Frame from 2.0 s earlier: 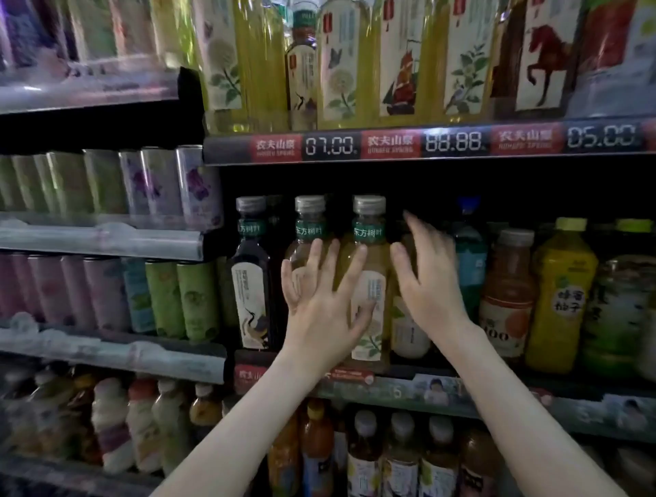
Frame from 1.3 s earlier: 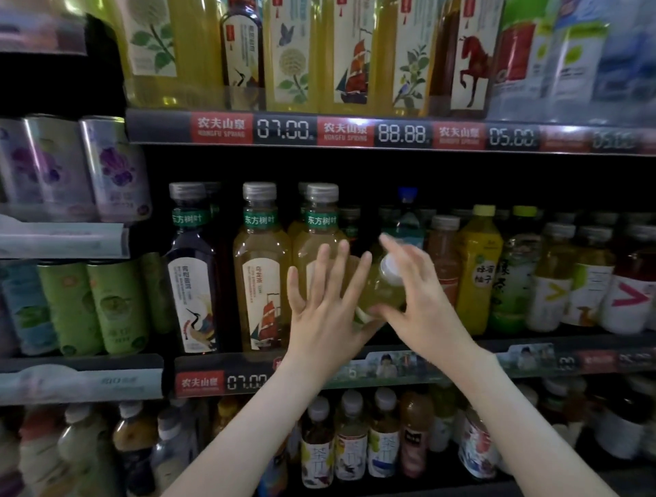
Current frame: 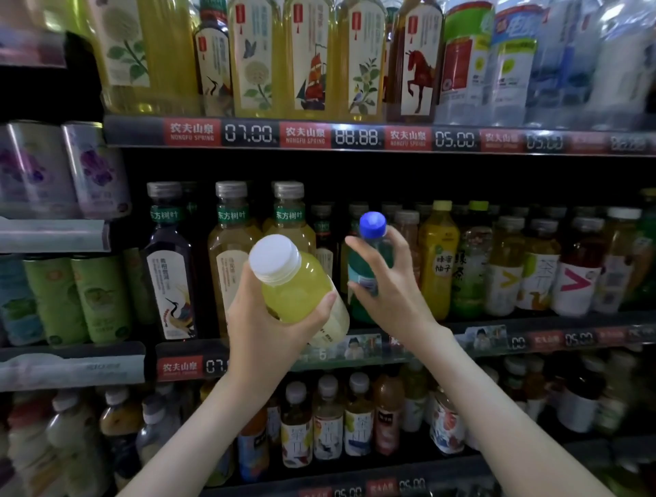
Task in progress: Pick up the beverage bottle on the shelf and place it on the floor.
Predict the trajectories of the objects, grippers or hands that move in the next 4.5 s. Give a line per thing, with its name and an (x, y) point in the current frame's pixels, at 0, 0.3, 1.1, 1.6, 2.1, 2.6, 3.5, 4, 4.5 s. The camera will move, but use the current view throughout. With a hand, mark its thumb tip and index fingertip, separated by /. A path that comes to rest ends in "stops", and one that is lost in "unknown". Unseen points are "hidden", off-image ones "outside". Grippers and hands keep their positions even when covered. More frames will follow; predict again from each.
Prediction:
pale yellow drink bottle with white cap: (299, 292) (336, 362) outside outside outside stops
teal soda bottle with blue cap: (369, 268) (424, 300) outside outside outside stops
pink C100 juice bottle: (407, 241) (407, 241) (407, 241) (407, 241) (407, 241) (407, 241) (407, 241) (407, 241) (420, 271)
yellow honey pomelo bottle with yellow cap: (438, 261) (438, 261) (438, 261) (438, 261) (438, 261) (438, 261) (438, 261) (438, 261) (477, 268)
left hand: (331, 296)/(283, 250) (377, 368)/(332, 316) outside outside outside outside (445, 305)/(440, 283) (418, 232)/(411, 198) (414, 245)/(402, 208)
right hand: (354, 284)/(348, 240) (398, 325)/(412, 279) outside outside outside outside (477, 301)/(476, 271) (426, 235)/(433, 188) (475, 253)/(481, 230)

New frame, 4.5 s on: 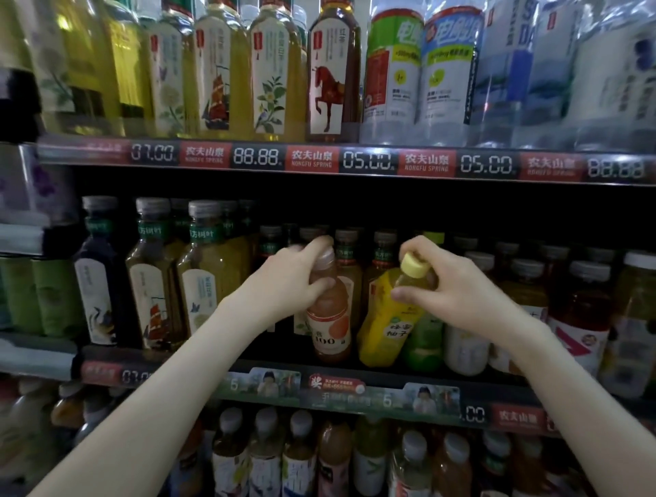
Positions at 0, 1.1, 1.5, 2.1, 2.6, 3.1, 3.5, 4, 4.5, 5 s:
pink C100 juice bottle: (328, 305) outside outside outside outside hidden hidden hidden hidden hidden
yellow honey pomelo bottle with yellow cap: (394, 310) outside outside outside outside hidden hidden hidden hidden hidden
dark tea bottle with red horse label: (490, 477) (490, 477) (490, 477) (490, 477) (490, 477) (490, 477) (490, 477) (506, 496) outside (470, 427)
left hand: (334, 275)/(330, 233) outside outside outside outside outside/(541, 488) outside/(532, 475) (504, 492)/(503, 469) outside/(512, 468) (489, 462)/(453, 399)
right hand: (389, 291)/(400, 265) outside outside outside outside outside outside/(635, 467) outside/(541, 457) outside/(508, 484) (465, 386)/(477, 360)

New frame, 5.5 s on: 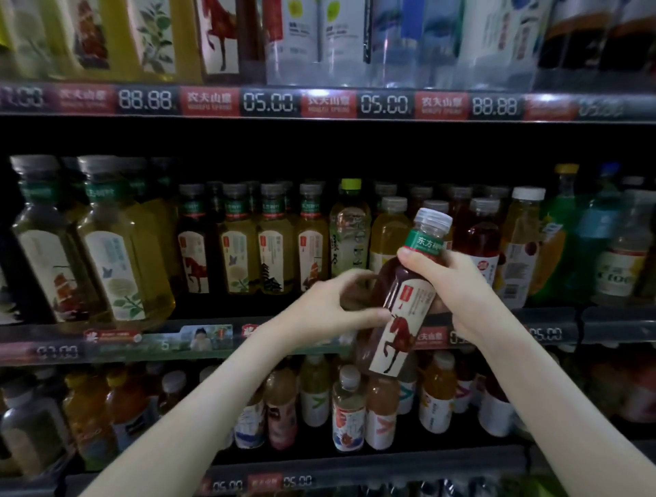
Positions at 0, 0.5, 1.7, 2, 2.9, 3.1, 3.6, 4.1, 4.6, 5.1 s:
dark tea bottle with red horse label: (403, 297) (348, 285) (187, 258) stops
green tea bottle with lime cap: (350, 231) (350, 231) (350, 231) (350, 231) (367, 227) (445, 264) outside outside outside outside
yellow vitamin water bottle with yellow V label: (390, 231) (390, 231) (390, 231) (390, 231) (458, 265) (537, 308) outside outside outside outside
left hand: (395, 312)/(381, 274) (352, 315)/(342, 283) (262, 274)/(255, 229) (352, 260)/(344, 203) (391, 255)/(368, 182) (488, 312)/(466, 222) outside outside outside outside
right hand: (399, 252)/(402, 252) (332, 298)/(337, 271) (300, 225)/(319, 180) (362, 227)/(381, 189) (444, 277)/(490, 212) (519, 321)/(578, 249) outside outside outside outside

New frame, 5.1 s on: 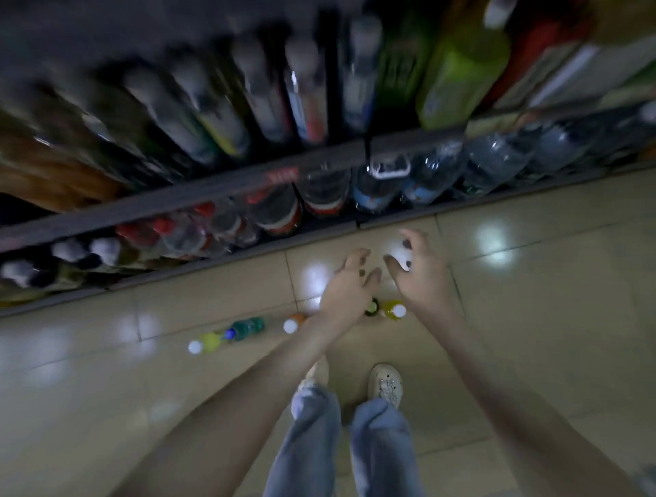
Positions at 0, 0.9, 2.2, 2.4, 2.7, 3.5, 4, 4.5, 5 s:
Tea Pi bottle with green and orange label: hidden hidden hidden hidden hidden (299, 385) (309, 350) (306, 350) (303, 350)
red vitamin water bottle with pink V label: hidden hidden hidden hidden hidden (365, 374) (347, 338) (347, 329) (347, 329)

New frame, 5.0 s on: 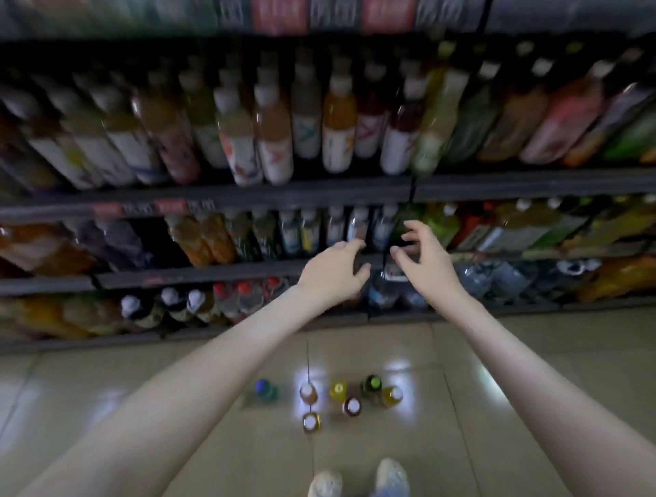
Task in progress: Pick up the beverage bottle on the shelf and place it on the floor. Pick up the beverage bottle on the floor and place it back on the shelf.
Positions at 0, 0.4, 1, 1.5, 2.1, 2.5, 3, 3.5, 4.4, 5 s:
slim passion fruit juice bottle with white cap: outside outside outside outside outside outside (506, 251) (428, 349) (490, 322) outside
green Sprite bottle with yellow cap: outside outside outside outside outside outside (563, 261) (464, 376) (509, 374) (557, 371)
left hand: (372, 255)/(367, 233) outside outside outside outside outside (528, 254)/(527, 200) (437, 357)/(429, 328) (506, 311)/(479, 271) outside
right hand: (397, 240)/(408, 215) outside outside outside outside outside (564, 262)/(578, 242) (457, 377)/(462, 370) (496, 345)/(495, 322) outside

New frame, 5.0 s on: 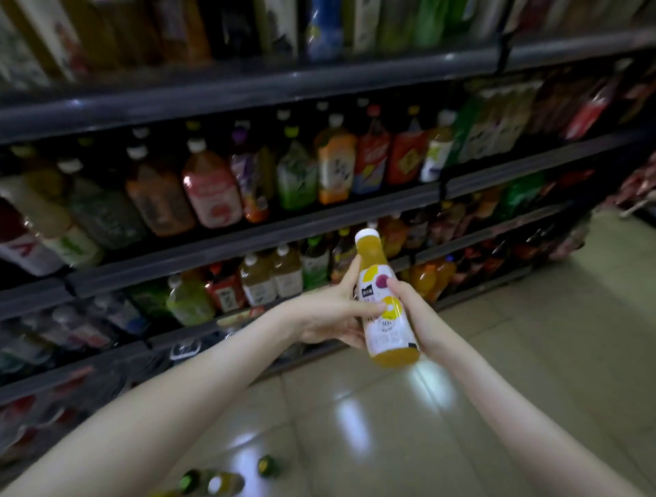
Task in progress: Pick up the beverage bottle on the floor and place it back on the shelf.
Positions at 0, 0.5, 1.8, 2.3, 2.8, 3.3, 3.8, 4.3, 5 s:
slim passion fruit juice bottle with white cap: (384, 299) (498, 222) (494, 134) (504, 129) (504, 129) (504, 129) hidden hidden hidden
Tea Pi bottle with blue and white label: (438, 147) (438, 147) (438, 147) (438, 147) (453, 150) (467, 199) (344, 334) (248, 442) (198, 441)
left hand: (397, 309)/(378, 251) (520, 243)/(491, 173) (493, 149)/(480, 141) (465, 151)/(459, 137) (435, 155)/(428, 138) (458, 211)/(441, 201) (318, 388)/(302, 381) (225, 484)/(214, 478) (166, 466)/(155, 457)
right hand: (385, 279)/(371, 287) (499, 215)/(483, 214) (489, 138)/(492, 134) (472, 145)/(474, 111) (458, 136)/(457, 125) (463, 181)/(459, 170) (335, 333)/(330, 323) (259, 440)/(261, 450) (182, 438)/(175, 423)

